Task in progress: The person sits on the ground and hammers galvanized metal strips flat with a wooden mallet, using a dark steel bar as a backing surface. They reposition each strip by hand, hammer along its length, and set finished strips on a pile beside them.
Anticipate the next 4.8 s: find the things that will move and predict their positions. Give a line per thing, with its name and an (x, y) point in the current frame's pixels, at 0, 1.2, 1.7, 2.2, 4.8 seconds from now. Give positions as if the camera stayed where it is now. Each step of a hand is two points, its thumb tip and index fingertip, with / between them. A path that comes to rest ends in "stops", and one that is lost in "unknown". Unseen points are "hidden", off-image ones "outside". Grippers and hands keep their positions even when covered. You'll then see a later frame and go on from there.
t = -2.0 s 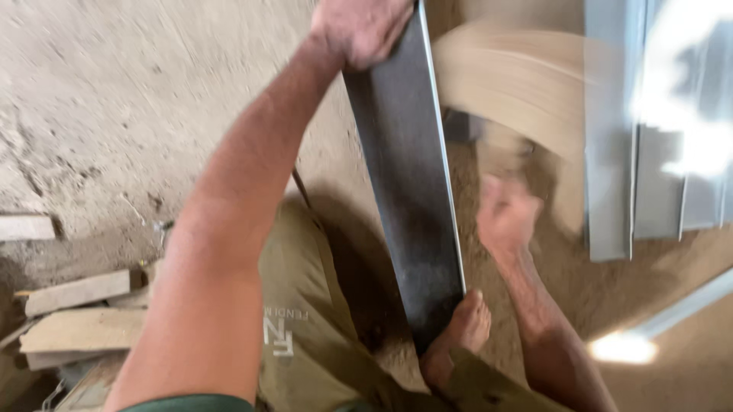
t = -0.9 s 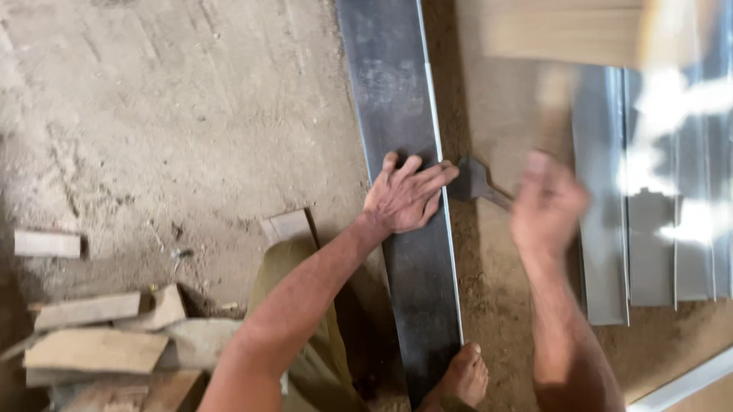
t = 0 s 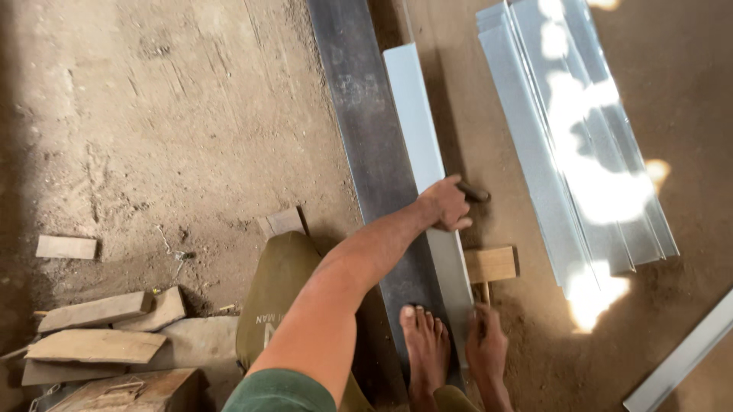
wooden mallet: (488, 270) (485, 279) (464, 73) outside (468, 238)
galvanized metal strip: (432, 195) (376, 137) (377, 121) (375, 113) hidden
left hand: (469, 222)/(449, 216) (374, 27)/outside (354, 12)/outside (352, 24)/outside unknown
right hand: (474, 312)/(479, 301) (486, 258)/(498, 247) (455, 120)/(454, 122) (415, 46)/(411, 62) (478, 302)/(474, 316)

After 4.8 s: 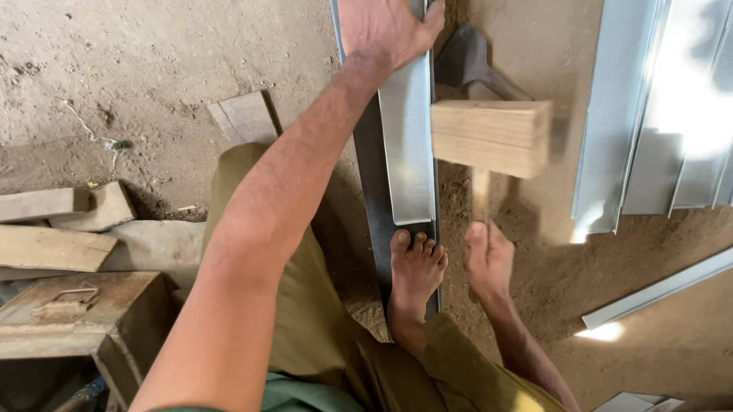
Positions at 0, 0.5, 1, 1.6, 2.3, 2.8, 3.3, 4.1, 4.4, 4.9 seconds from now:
wooden mallet: (488, 149) (479, 189) (475, 213) (498, 195) stops
galvanized metal strip: hidden hidden hidden outside (383, 133) (356, 48) (377, 3) outside (412, 34) (412, 28)
long thin metal wire: hidden hidden hidden hidden (403, 137) (384, 115) (378, 15) outside (397, 38) (395, 33)
right hand: (480, 231)/(470, 243) (481, 261)/(470, 266) (476, 276)/(472, 283) (425, 153)/(433, 136) (536, 239)/(523, 264) (464, 207)/(499, 186) (424, 217)/(429, 200) (424, 221)/(424, 210) (431, 234)/(433, 222) (431, 235)/(431, 224)

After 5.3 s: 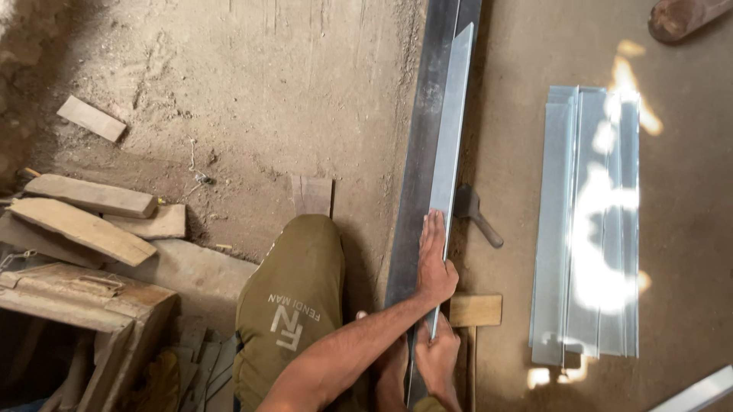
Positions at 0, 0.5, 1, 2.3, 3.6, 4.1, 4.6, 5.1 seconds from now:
galvanized metal strip: (447, 177) (446, 172) (444, 175) outside outside stops
galvanized metal strip: (552, 229) (552, 229) (552, 229) (552, 229) (550, 235) (460, 130) (421, 143) (424, 146)
long thin metal wire: (434, 177) (435, 176) (434, 175) (416, 247) (384, 172) (401, 186) (428, 163) (439, 163)
left hand: (442, 261)/(436, 212) (454, 260)/(440, 217) (465, 252)/(440, 205) (365, 321)/(361, 319) (389, 127)/(392, 143) (402, 194)/(405, 208) (435, 166)/(424, 151) (439, 161)/(439, 148)
right hand: (426, 326)/(428, 314) (425, 324)/(425, 312) (427, 312)/(427, 305) outside (546, 315)/(555, 310) (454, 245)/(464, 228) (362, 316)/(371, 309) (388, 334)/(392, 327)

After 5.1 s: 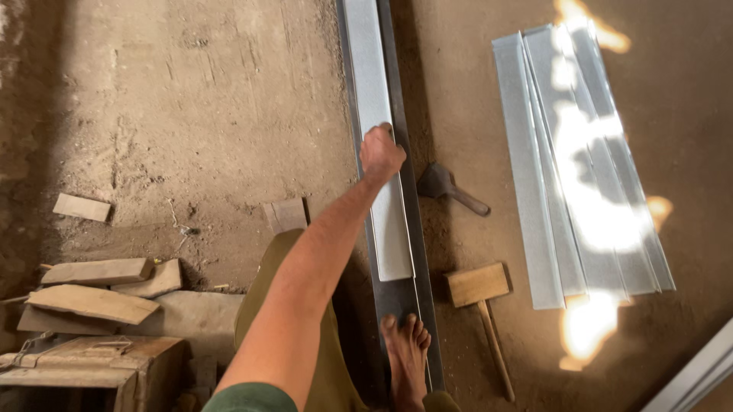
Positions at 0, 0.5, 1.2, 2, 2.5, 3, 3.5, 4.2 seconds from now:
wooden mallet: (479, 291) (479, 293) outside outside outside outside outside outside
long thin metal wire: (394, 149) (393, 138) (397, 135) stops
left hand: (392, 147)/(389, 135) (392, 108)/(380, 87) (396, 112)/(386, 83) stops
right hand: (389, 333)/(395, 324) (392, 316)/(404, 311) (420, 54)/(420, 43) (420, 81)/(428, 64) (419, 50)/(423, 36) (415, 55)/(420, 39) (419, 46)/(427, 32) (419, 54)/(425, 39)

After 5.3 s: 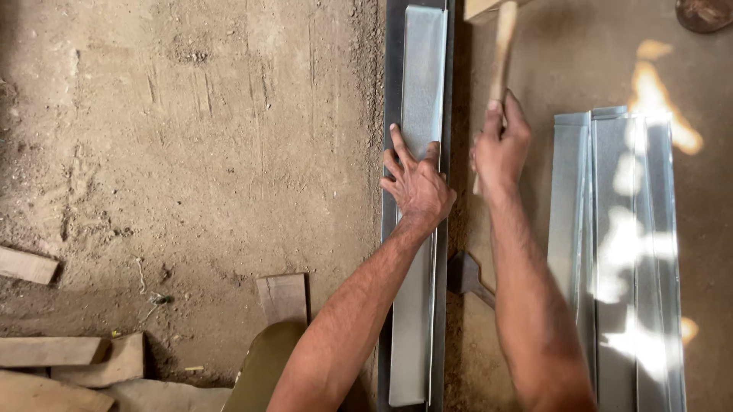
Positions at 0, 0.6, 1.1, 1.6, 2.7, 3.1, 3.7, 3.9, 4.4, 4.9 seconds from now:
wooden mallet: (502, 11) (486, 48) (487, 98) (479, 102) (555, 122) (517, 163) (529, 196) (556, 217) (553, 254) (548, 275)
long thin metal wire: (439, 212) (440, 213) (441, 214) (440, 215) (442, 215) (443, 222) (442, 221) (442, 222) (441, 228) (440, 234)
left hand: (436, 187)/(435, 145) (439, 186)/(435, 145) (436, 215)/(435, 181) (435, 223)/(435, 188) (437, 254)/(436, 219) (433, 280)/(434, 244) (435, 284)/(434, 248) (435, 288)/(434, 253) (438, 310)/(435, 277) (436, 330)/(433, 296)
right hand: (490, 106)/(496, 87) (492, 153)/(500, 134) (488, 213)/(501, 193) (486, 221)/(495, 199) (489, 236)/(497, 217) (490, 285)/(499, 262) (483, 293)/(492, 272) (489, 318)/(495, 295) (488, 345)/(491, 318) (483, 362)/(489, 335)

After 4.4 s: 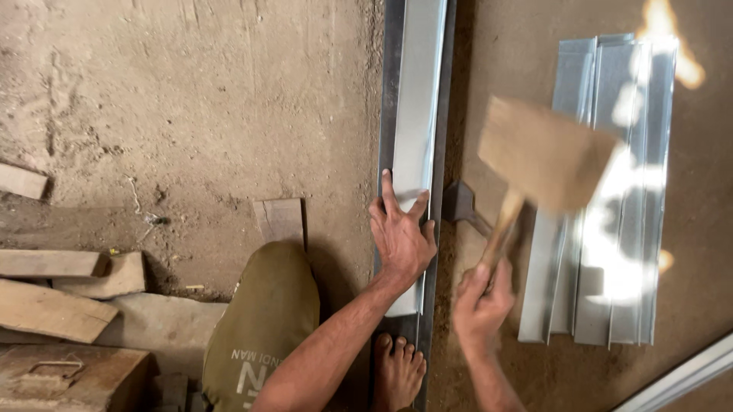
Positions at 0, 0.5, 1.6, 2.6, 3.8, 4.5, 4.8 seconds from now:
wooden mallet: (542, 165) (535, 190) (456, 222) (465, 267) (508, 311) (456, 302) (462, 266)
galvanized metal strip: (415, 132) (413, 138) (413, 155) (408, 185) (404, 214) stops
long thin metal wire: (433, 149) (432, 155) (432, 169) (427, 201) (422, 235) (421, 232) (421, 229)
left hand: (426, 230)/(425, 198) (424, 250)/(423, 217) (422, 291)/(422, 256) (421, 315)/(420, 284) (396, 313)/(401, 297) (387, 308)/(393, 287) (384, 305)/(389, 281)
right hand: (473, 255)/(478, 232) (468, 274)/(475, 251) (460, 320)/(460, 302) (460, 352)/(462, 339) (457, 379)/(457, 367) (451, 390)/(450, 380) (453, 365)/(449, 359)

